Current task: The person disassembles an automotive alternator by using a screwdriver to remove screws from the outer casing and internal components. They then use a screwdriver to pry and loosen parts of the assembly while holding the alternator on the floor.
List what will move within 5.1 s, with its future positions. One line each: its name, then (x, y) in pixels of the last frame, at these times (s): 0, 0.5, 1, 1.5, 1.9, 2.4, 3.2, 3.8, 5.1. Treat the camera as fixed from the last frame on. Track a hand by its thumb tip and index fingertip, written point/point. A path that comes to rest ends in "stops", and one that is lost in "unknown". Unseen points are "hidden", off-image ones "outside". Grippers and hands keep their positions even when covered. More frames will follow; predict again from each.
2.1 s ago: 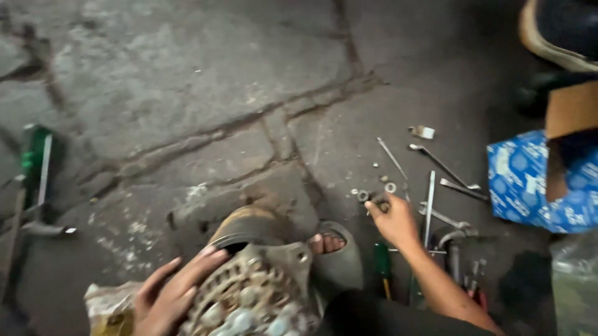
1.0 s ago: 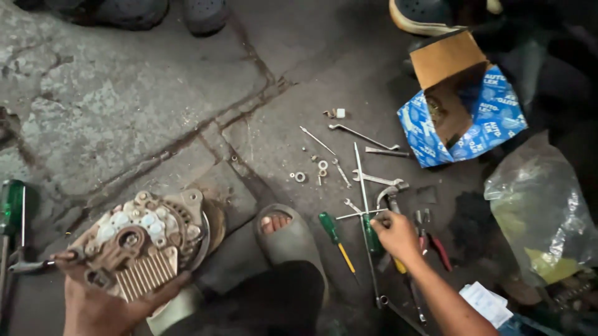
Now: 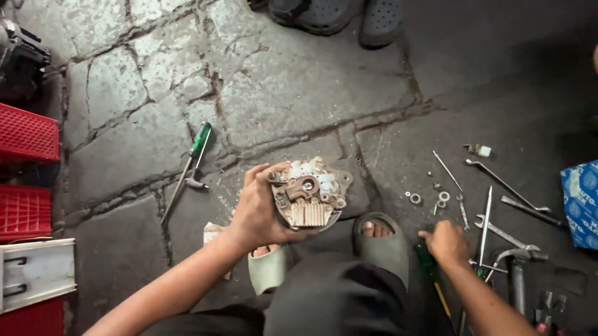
green-handled screwdriver with yellow shaft: (435, 279) (435, 279) (435, 279) (435, 279) (433, 270) (510, 214) (323, 239) (206, 240) (194, 293)
left hand: (312, 230)/(285, 166) (316, 233)/(284, 169) (316, 237)/(284, 170) (317, 235)/(284, 168) (320, 233)/(292, 161) (224, 241)/(203, 183) (362, 214)/(275, 182) (355, 202)/(274, 182) (357, 199)/(280, 168)
right hand: (419, 234)/(437, 233) (425, 236)/(439, 240) (424, 237)/(437, 243) (423, 236)/(438, 239) (428, 266)/(442, 240) (513, 189)/(561, 144) (421, 137)/(512, 52) (393, 145)/(446, 98) (439, 5)/(420, 125)

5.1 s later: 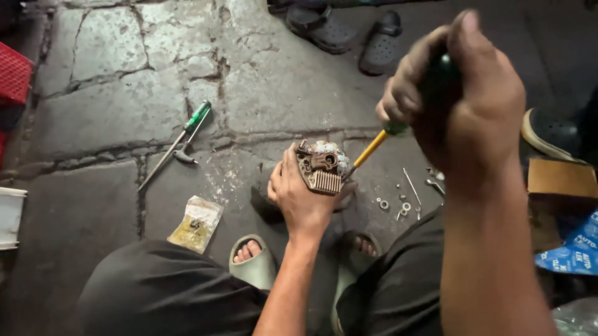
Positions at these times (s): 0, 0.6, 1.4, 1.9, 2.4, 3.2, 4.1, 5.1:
automotive alternator: (320, 170) (323, 169) (332, 239) (332, 239) (332, 239) (332, 239) (316, 188) (316, 171)
green-handled screwdriver with yellow shaft: (394, 126) (435, 122) (401, 156) (427, 111) (406, 128) (413, 146) (409, 169) (411, 146)
left hand: (354, 182)/(295, 145) (356, 183)/(290, 145) (384, 127)/(383, 101) (404, 110)/(409, 89) (403, 123)/(405, 103) (403, 150)/(393, 145) (317, 194)/(303, 146) (320, 178)/(299, 133)
right hand: (490, 34)/(454, 104) outside/(469, 35) (405, 82)/(415, 59) (421, 61)/(453, 70) (398, 50)/(442, 68) (478, 31)/(456, 89) (391, 100)/(405, 92) (406, 30)/(405, 64)

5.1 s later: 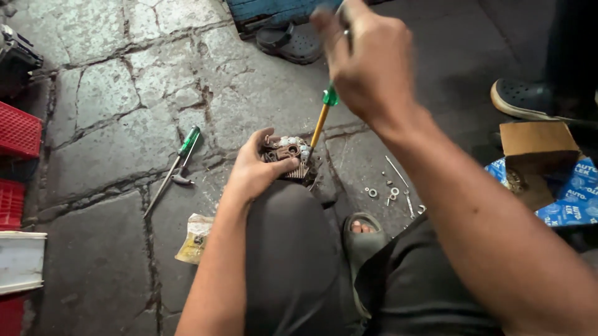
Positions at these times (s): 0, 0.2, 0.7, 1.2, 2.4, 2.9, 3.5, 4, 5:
automotive alternator: (291, 158) (292, 160) (300, 177) stops
green-handled screwdriver with yellow shaft: (329, 99) (333, 110) (322, 113) (325, 104) (321, 104) (317, 109) (318, 107) (325, 106) (326, 99)
left hand: (296, 164)/(273, 130) (298, 166)/(272, 130) (314, 132)/(322, 120) (326, 126)/(314, 111) (320, 139)/(317, 125) (320, 146)/(319, 128) (321, 146)/(320, 133) (316, 142)/(316, 126) (310, 151)/(311, 139)
right hand: (315, 15)/(330, 44) (315, 66)/(344, 57) (324, 92)/(314, 64) (345, 78)/(322, 58) (322, 69)/(305, 34) (322, 76)/(301, 38) (298, 85)/(299, 29) (322, 63)/(311, 39) (332, 81)/(313, 13)

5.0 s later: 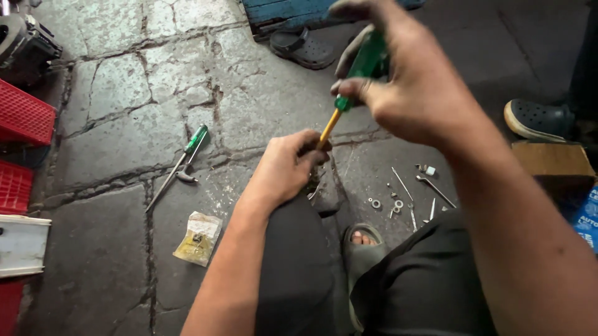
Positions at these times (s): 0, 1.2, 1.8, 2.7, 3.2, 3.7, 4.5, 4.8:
automotive alternator: (315, 179) (315, 179) (296, 165) (295, 169) (295, 175) (294, 169) stops
green-handled screwdriver with yellow shaft: (343, 104) (307, 105) (296, 118) (300, 132) (300, 135) (308, 117) (292, 117) (301, 107)
left hand: (322, 154)/(325, 143) (289, 145)/(293, 129) (290, 180)/(286, 133) (274, 125)/(309, 146) (279, 131)/(310, 154) (281, 124)/(309, 147) (280, 123)/(304, 142) (278, 123)/(303, 142)
right hand: (351, 87)/(337, 18) (288, 84)/(292, 35) (266, 71)/(335, 78) (355, 33)/(339, 103) (345, 45)/(342, 98) (342, 14)/(346, 69) (306, 10)/(312, 65) (297, 4)/(308, 54)

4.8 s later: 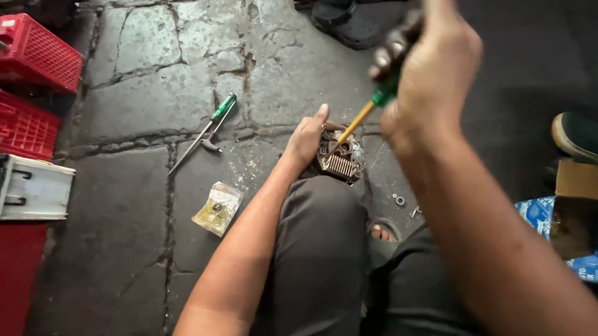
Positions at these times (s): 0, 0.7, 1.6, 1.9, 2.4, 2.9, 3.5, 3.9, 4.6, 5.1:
green-handled screwdriver with yellow shaft: (380, 98) (358, 110) (351, 117) (356, 111) (368, 105) (374, 95) (380, 87) (370, 96) (370, 91) (368, 85)
left hand: (324, 108)/(343, 130) (323, 113)/(341, 135) (335, 129)/(344, 107) (348, 126)/(356, 99) (381, 114)/(359, 97) (373, 115)/(384, 92) (383, 101)/(390, 75) (381, 105)/(382, 81) (374, 109)/(380, 93) (368, 101)/(374, 73)
right hand: outside/(403, 44) (357, 20)/(368, 66) (339, 79)/(371, 67) (354, 68)/(377, 57) (391, 73)/(386, 42) (390, 67)/(380, 43) (401, 50)/(393, 31) (393, 43)/(396, 13) (389, 63)/(381, 30) (401, 53)/(388, 27)

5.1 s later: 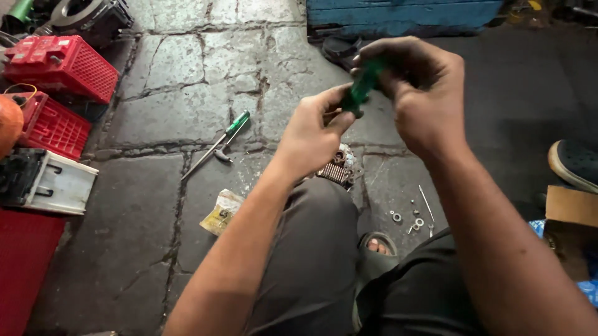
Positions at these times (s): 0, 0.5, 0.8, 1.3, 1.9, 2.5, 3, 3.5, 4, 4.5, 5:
green-handled screwdriver with yellow shaft: (355, 99) (354, 98) (357, 98) (355, 103) (355, 93) (348, 120) (373, 83) (374, 74) (375, 78) (343, 99) (365, 98)
left hand: (357, 114)/(362, 89) (365, 115)/(366, 92) (367, 118)/(360, 83) (343, 129)/(351, 116) (330, 165)/(330, 146) (315, 165)/(328, 150) (324, 120)/(323, 102) (393, 75)/(391, 42) (381, 89)/(392, 58) (308, 127)/(315, 111) (322, 131)/(318, 162)
right hand: (380, 72)/(368, 50) (375, 75)/(365, 48) (374, 69)/(369, 39) (368, 78)/(370, 29) (347, 119)/(342, 98) (340, 144)/(335, 134) (349, 113)/(358, 101) (350, 117)/(355, 104) (351, 121)/(355, 105) (377, 30)/(356, 51) (401, 8)/(407, 60)

